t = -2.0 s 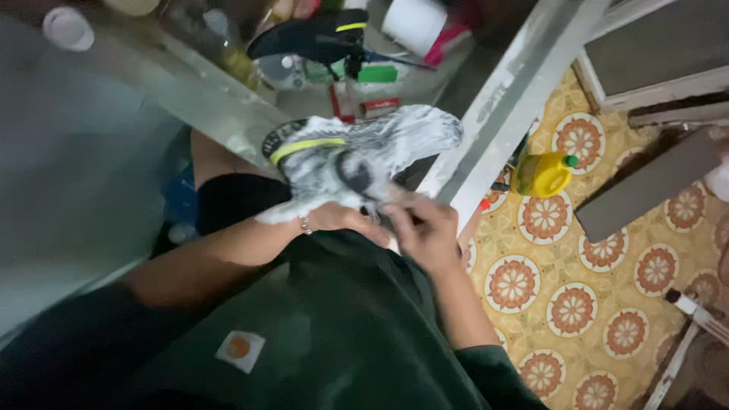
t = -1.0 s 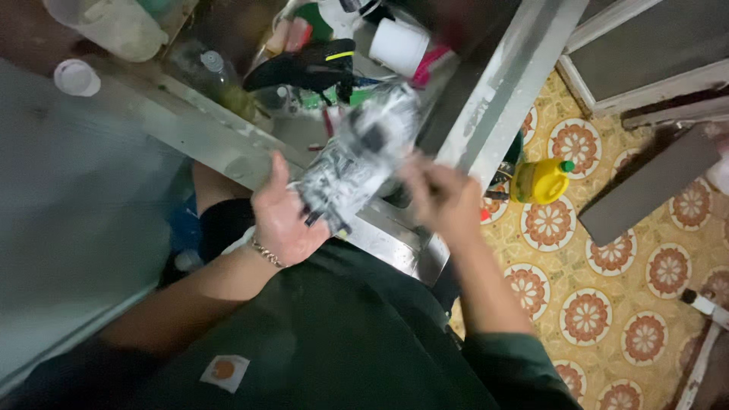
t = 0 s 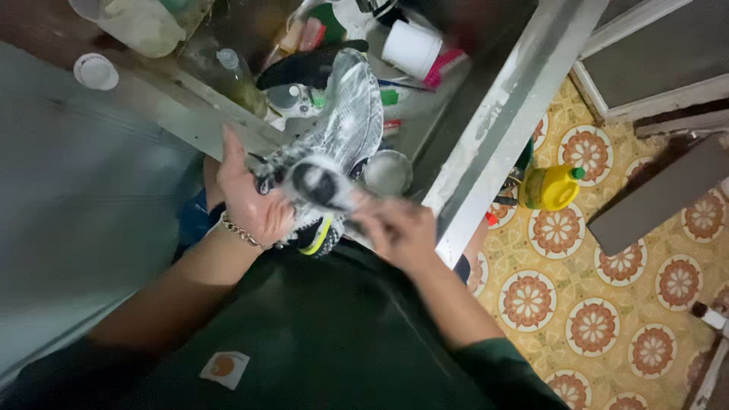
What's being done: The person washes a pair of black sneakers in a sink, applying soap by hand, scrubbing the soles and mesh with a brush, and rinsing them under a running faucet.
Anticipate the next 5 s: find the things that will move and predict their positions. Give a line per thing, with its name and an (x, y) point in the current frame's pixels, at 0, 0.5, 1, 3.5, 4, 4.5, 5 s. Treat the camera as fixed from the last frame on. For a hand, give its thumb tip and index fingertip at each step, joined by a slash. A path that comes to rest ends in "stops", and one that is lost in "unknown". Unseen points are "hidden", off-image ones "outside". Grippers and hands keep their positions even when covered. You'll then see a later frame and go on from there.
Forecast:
black sneaker with yellow stripe: (336, 142) (325, 152) (323, 142) (337, 141) (330, 150) (322, 147) (332, 140)
black scrub brush: (325, 188) (375, 130) (319, 200) (317, 221) (364, 164) (341, 207) (356, 197)
left hand: (221, 113)/(315, 112) (241, 105)/(278, 96) (222, 108)/(318, 91) (245, 136)/(264, 102) (246, 137)/(252, 114) (250, 119)/(277, 106) (354, 196)/(344, 184)
right hand: (358, 211)/(366, 220) (392, 160)/(389, 167) (361, 224)/(352, 223) (370, 224)/(366, 224) (385, 197)/(386, 190) (365, 230)/(369, 225) (385, 216)/(392, 222)

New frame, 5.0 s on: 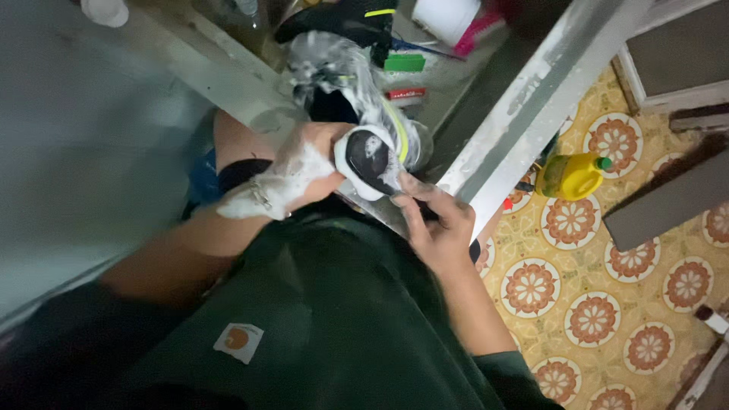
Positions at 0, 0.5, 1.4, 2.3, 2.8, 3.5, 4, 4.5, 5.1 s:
black sneaker with yellow stripe: (353, 100) (402, 96) (395, 64) (361, 30) (426, 83) (422, 53) (400, 61) (415, 71) (433, 47)
black scrub brush: (374, 165) (452, 103) (434, 112) (415, 148) (417, 152) (419, 158) stops
left hand: (371, 164)/(362, 151) (417, 148)/(439, 128) (369, 143)/(371, 111) (362, 58)/(381, 17) (400, 122)/(418, 84) outside outside outside outside
right hand: (404, 188)/(410, 195) (464, 158)/(469, 161) (446, 156)/(453, 158) (435, 169)/(437, 165) (445, 29)/(415, 62) (435, 25)/(430, 30) (421, 34)/(411, 40) (439, 4)/(427, 23) outside/(441, 23)

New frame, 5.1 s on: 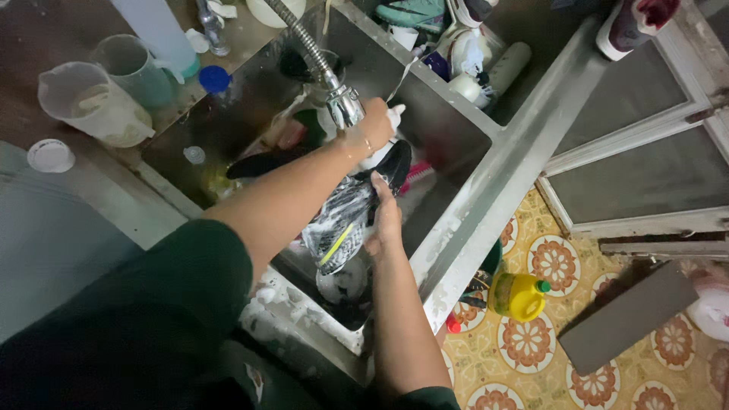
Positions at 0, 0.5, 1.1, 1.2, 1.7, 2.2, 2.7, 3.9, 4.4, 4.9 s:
black sneaker with yellow stripe: (353, 207) (344, 207) (343, 212) (347, 208) (340, 201) (340, 200) (339, 197) (357, 165) (357, 163) (373, 149)
left hand: (386, 133)/(385, 123) (338, 143)/(337, 141) (353, 151)/(349, 150) (348, 142)/(350, 148) (369, 143)/(352, 126) (361, 144)/(359, 120) (362, 126)/(350, 136) (360, 131)/(356, 139) (355, 133)/(351, 145) (360, 132)/(359, 136)
right hand: (364, 166)/(364, 186) (355, 166)/(356, 174) (371, 177)/(361, 194) (370, 172)/(371, 189) (338, 154)/(346, 174) (327, 152)/(353, 183) (340, 152)/(360, 173) (375, 130)/(385, 153) (364, 139)/(371, 144) (389, 134)/(396, 137)

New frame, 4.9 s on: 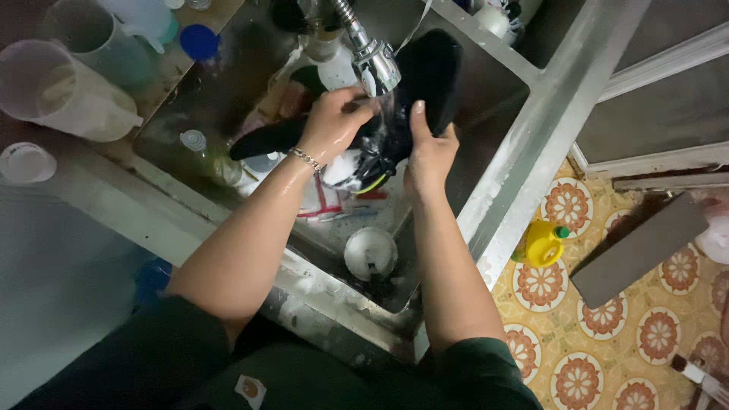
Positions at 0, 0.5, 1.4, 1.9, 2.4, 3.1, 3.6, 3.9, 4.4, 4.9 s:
black sneaker with yellow stripe: (396, 120) (416, 110) (414, 125) (388, 143) (389, 154) (437, 100) (433, 109) (433, 111) (416, 118) (424, 127)
left hand: (381, 101)/(379, 105) (366, 132)/(372, 115) (379, 115)/(389, 117) (394, 116)/(381, 132) (405, 115)/(399, 120) (396, 119)/(399, 121) (397, 106)/(402, 102) (383, 101)/(399, 123) (374, 113)/(377, 120) (371, 129)/(390, 128)
right hand: (416, 100)/(421, 101) (448, 95)/(447, 95) (424, 102)/(464, 89) (388, 123)/(379, 129) (400, 122)/(381, 138) (405, 123)/(483, 93) (404, 126)/(454, 118) (447, 126)/(454, 113) (449, 108)/(435, 111) (467, 121)/(434, 131)

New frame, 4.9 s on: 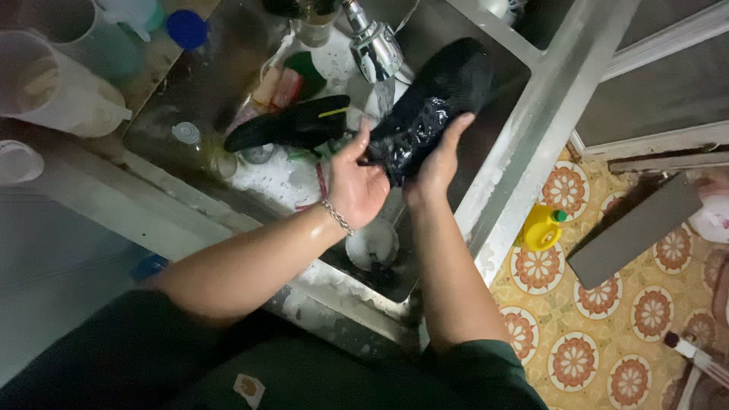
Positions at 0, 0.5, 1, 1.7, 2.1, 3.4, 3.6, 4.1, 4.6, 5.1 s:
black sneaker with yellow stripe: (424, 114) (374, 104) (391, 121) (418, 129) (439, 125) (421, 124) (420, 116) (385, 133) (364, 155) (375, 145)
left hand: (370, 117)/(389, 116) (351, 105)/(355, 118) (401, 118)/(394, 139) (424, 145)/(425, 135) (408, 105)/(394, 125) (380, 104)/(359, 81) (380, 126)/(358, 87) (357, 80)/(351, 94) (364, 79)/(379, 82) (370, 85)/(376, 83)
right hand: (468, 106)/(433, 117) (404, 87)/(393, 102) (428, 93)/(397, 116) (458, 114)/(416, 104) (474, 103)/(443, 93) (481, 115)/(458, 90) (485, 118)/(466, 91) (445, 113)/(422, 95) (404, 120)/(384, 120) (361, 141)/(399, 121)

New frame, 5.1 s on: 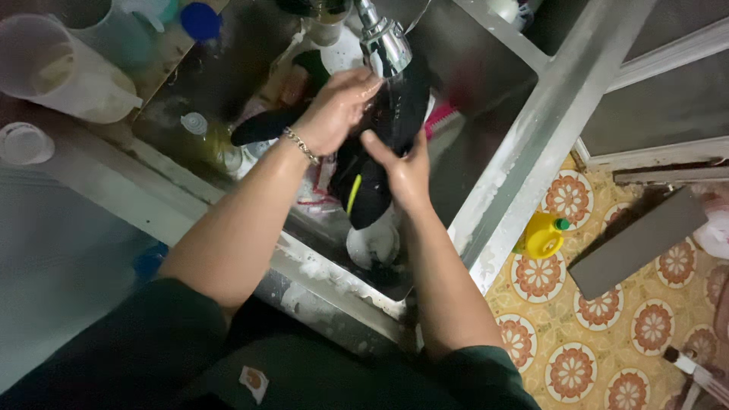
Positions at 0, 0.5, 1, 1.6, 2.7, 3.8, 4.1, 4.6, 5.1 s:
black sneaker with yellow stripe: (382, 142) (364, 168) (359, 167) (365, 166) (377, 144) (404, 99) (408, 96) (401, 89) (405, 87)
left hand: (379, 82)/(386, 80) (380, 74)/(379, 101) (395, 92)/(396, 84) (404, 104)/(395, 99) (397, 100)/(382, 89) (397, 121)/(376, 127) (389, 118)/(375, 122) (383, 108)/(376, 103) (395, 94)/(383, 90)
right hand: (368, 136)/(407, 119) (409, 144)/(382, 129) (373, 139)/(369, 135) (353, 156)/(356, 151) (372, 125)/(398, 151) (388, 86)/(407, 95) (390, 76)/(413, 95) (380, 91)/(390, 101) (391, 91)/(391, 122)

